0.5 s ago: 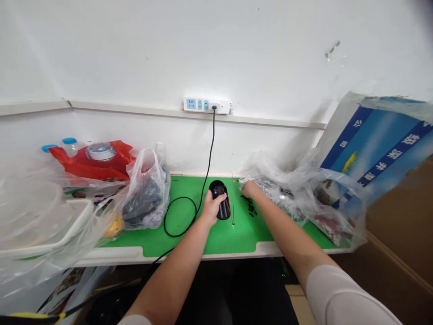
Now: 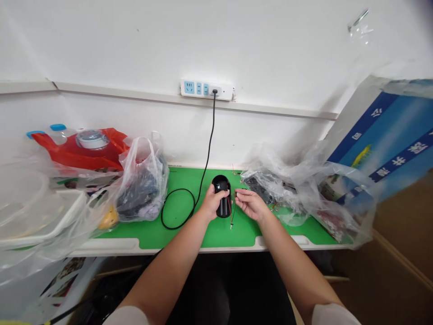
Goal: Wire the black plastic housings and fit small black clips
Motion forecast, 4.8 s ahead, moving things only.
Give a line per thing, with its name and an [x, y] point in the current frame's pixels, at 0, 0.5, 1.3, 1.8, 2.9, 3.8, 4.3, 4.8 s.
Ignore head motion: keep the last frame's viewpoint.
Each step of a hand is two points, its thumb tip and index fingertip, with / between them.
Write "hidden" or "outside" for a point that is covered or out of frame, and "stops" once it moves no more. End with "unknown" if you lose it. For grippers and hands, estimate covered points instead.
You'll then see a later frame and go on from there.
black plastic housing with wires: [222, 196] [224, 197] [223, 197] [224, 198] [225, 198] [223, 198] [233, 200] [233, 194]
left hand: [230, 191]/[223, 185] [232, 194]/[226, 186] [232, 194]/[225, 182] [231, 194]/[224, 183] [230, 194]/[222, 179] [229, 194]/[222, 182] [242, 204]/[237, 191] [239, 200]/[236, 189]
right hand: [237, 196]/[237, 190] [238, 194]/[238, 193] [239, 194]/[237, 189] [241, 193]/[240, 192] [233, 195]/[232, 200] [230, 199]/[225, 204] [242, 193]/[238, 182] [237, 191]/[235, 181]

